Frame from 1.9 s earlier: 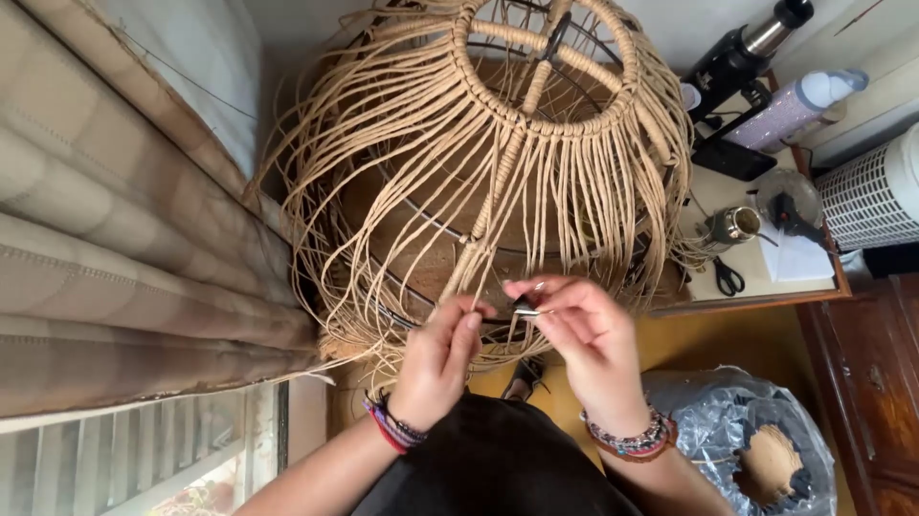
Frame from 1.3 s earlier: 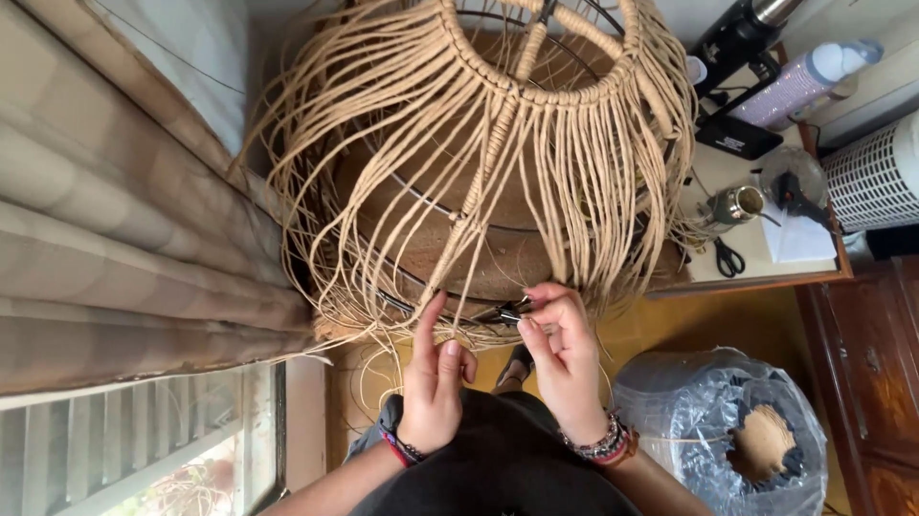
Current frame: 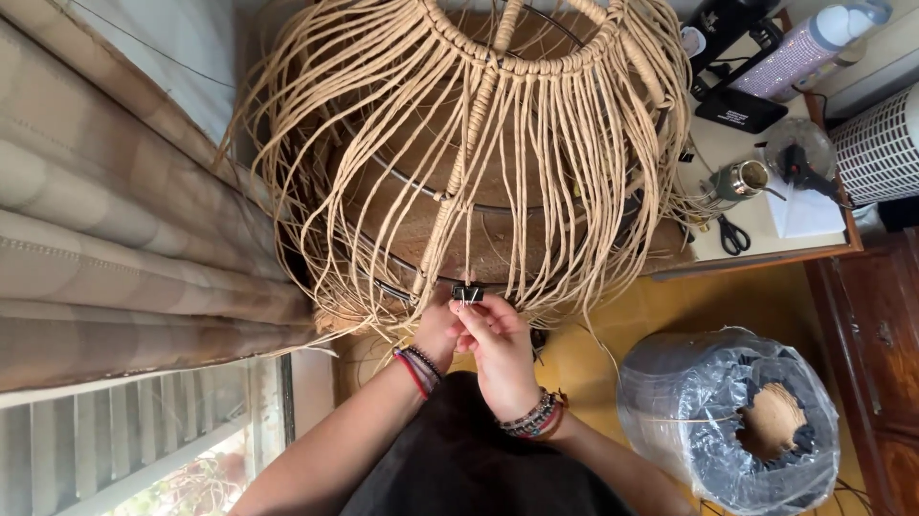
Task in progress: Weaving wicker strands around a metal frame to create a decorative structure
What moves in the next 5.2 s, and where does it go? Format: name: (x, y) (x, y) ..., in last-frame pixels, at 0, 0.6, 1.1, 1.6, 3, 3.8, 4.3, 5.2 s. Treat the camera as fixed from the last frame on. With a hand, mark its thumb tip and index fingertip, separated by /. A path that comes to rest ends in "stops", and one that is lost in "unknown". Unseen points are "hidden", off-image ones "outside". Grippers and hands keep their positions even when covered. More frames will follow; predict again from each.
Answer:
black binder clip: (467, 292) (486, 272) stops
loose wicker strand: hidden hidden (714, 125) (693, 118) (821, 153) (843, 138) (873, 129) (661, 289)
left hand: (478, 296)/(467, 262) (509, 307)/(493, 329) (822, 257)/(792, 270) (784, 189)/(775, 207) (783, 166)/(794, 170) (753, 195)/(764, 183) (755, 193)/(766, 192) (665, 308)/(687, 313)
right hand: (460, 310)/(460, 302) (566, 307)/(549, 296) (727, 171)/(718, 165) (719, 127)/(707, 129) (851, 105)/(836, 93) (825, 125)/(782, 134) (889, 101)/(833, 93) (742, 331)/(725, 348)

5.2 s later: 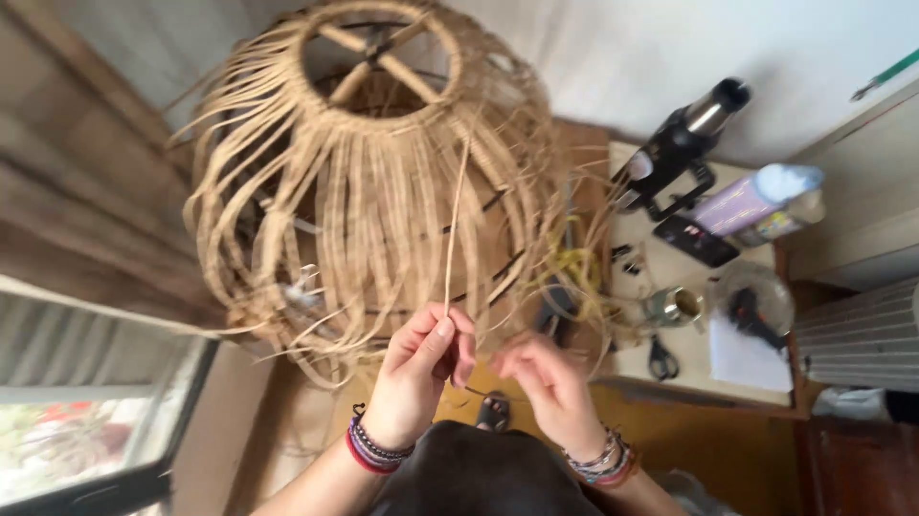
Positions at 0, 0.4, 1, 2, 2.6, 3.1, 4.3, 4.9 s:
loose wicker strand: (447, 304) (482, 370) (334, 466) (317, 367) (367, 344) (365, 350) (330, 342) (340, 238)
left hand: (448, 322)/(468, 332) (425, 427)/(444, 432) (336, 347)/(373, 332) (201, 306)/(197, 351) (297, 356)/(299, 357) (375, 394)/(370, 339) (309, 357)/(311, 366) (277, 290)/(294, 278)
right hand: (515, 359)/(506, 376) (458, 367)/(451, 381) (398, 389)/(381, 391) (430, 378)/(420, 386) (438, 354)/(440, 365) (360, 376)/(373, 388) (355, 340)/(349, 340) (432, 189)/(411, 179)

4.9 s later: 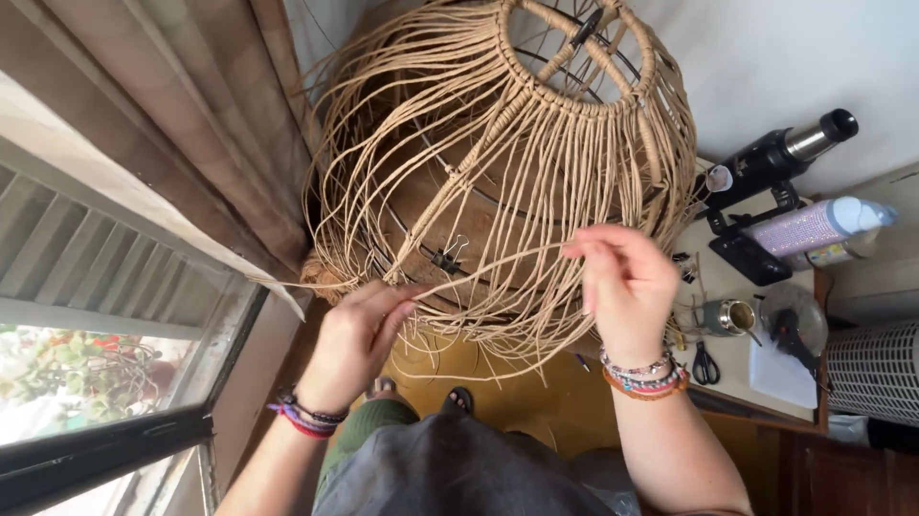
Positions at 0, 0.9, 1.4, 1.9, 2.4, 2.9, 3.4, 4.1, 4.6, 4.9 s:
loose wicker strand: (488, 267) (444, 199) (476, 186) (474, 193) (529, 232) (491, 309) (475, 398) (457, 214) (435, 250) (442, 241)
left hand: (413, 301)/(426, 291) (443, 304)/(461, 290) (471, 287)/(474, 254) (483, 274)/(498, 243) (516, 276)/(502, 271) (493, 333)/(499, 355) (470, 371)/(472, 371) (464, 212)/(455, 216) (443, 232)/(454, 252) (444, 228)/(444, 245)
right hand: (593, 242)/(577, 228) (491, 201)/(492, 190) (529, 201)/(518, 202) (530, 210)/(521, 214) (536, 249)/(545, 212) (516, 305)/(503, 289) (502, 322)/(486, 339) (451, 322)/(446, 310) (474, 266)/(478, 239) (458, 246)/(462, 233)

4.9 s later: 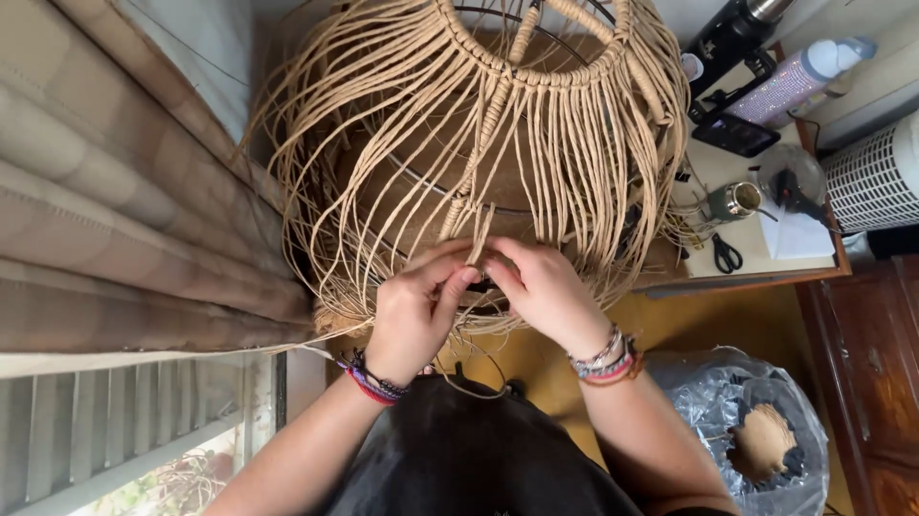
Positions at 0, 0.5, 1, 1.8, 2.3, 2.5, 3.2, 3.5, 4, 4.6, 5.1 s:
black binder clip: (480, 285) (480, 285) (480, 285) (480, 285) (480, 285) (478, 285) (626, 257) (644, 139) outside outside outside
right hand: (488, 265)/(482, 246) (481, 274)/(482, 269) (470, 270)/(482, 265) (483, 306)/(484, 263) (470, 313)/(472, 291) (467, 303)/(466, 301) (629, 270)/(615, 226) (646, 160)/(652, 103) outside outside (553, 181)/(555, 168)

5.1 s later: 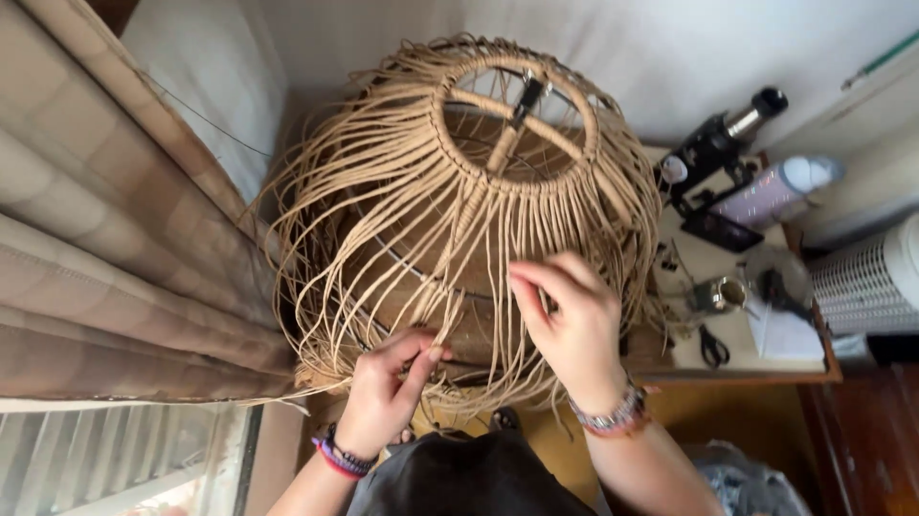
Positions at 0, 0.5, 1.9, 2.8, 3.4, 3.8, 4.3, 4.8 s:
left hand: (439, 351)/(453, 354) (435, 349)/(448, 359) (433, 347)/(447, 358) (433, 351)/(444, 363) (428, 351)/(441, 363) (432, 354)/(440, 369) stops
right hand: (512, 278)/(515, 267) (527, 274)/(525, 276) (524, 256)/(516, 255) (456, 356)/(453, 370) (447, 370)/(452, 372) (440, 368)/(448, 361) (504, 328)/(496, 314) (463, 300)/(455, 294)

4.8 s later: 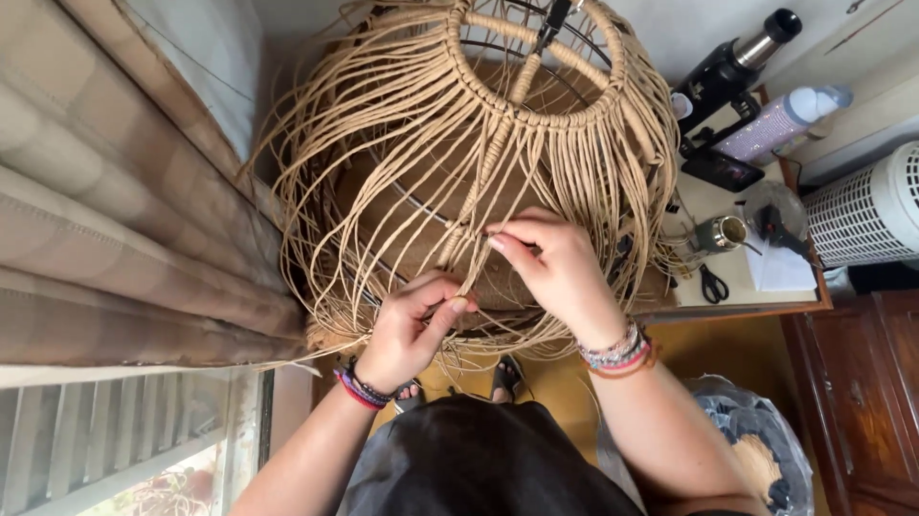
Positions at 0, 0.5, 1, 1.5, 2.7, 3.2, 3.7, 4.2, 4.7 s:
loose wicker strand: (464, 291) (475, 266) (481, 262) (483, 263) (482, 244) (472, 248) (465, 251) (471, 247) (471, 260)
left hand: (466, 298)/(471, 312) (468, 264)/(471, 267) (482, 274)/(489, 300) (488, 280)/(491, 300) (479, 282)/(488, 296) (456, 276)/(463, 280) (466, 280)/(466, 278) (485, 283)/(485, 281) (482, 299)/(505, 258)
right hand: (494, 240)/(485, 235) (490, 237)/(485, 236) (490, 236)/(485, 235) (489, 239)/(491, 234) (492, 233)/(490, 234) (483, 236)/(491, 238) (477, 242)/(498, 251) (485, 239)/(491, 252) (519, 223)/(516, 185)

